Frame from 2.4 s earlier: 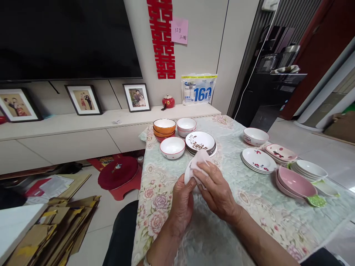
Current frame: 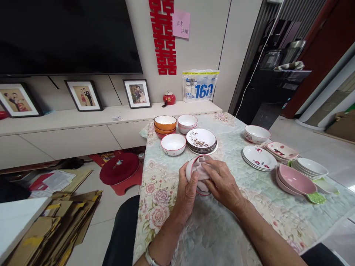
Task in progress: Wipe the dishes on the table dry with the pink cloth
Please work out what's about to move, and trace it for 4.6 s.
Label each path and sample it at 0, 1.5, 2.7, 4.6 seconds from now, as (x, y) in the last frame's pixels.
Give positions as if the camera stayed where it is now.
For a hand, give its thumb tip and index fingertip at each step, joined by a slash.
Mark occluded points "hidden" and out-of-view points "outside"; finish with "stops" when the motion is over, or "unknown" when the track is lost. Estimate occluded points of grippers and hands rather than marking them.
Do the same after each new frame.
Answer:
left hand: (196, 170)/(193, 160) (195, 170)/(184, 162) stops
right hand: (205, 178)/(199, 164) (200, 187)/(188, 183) (201, 188)/(190, 184) unknown

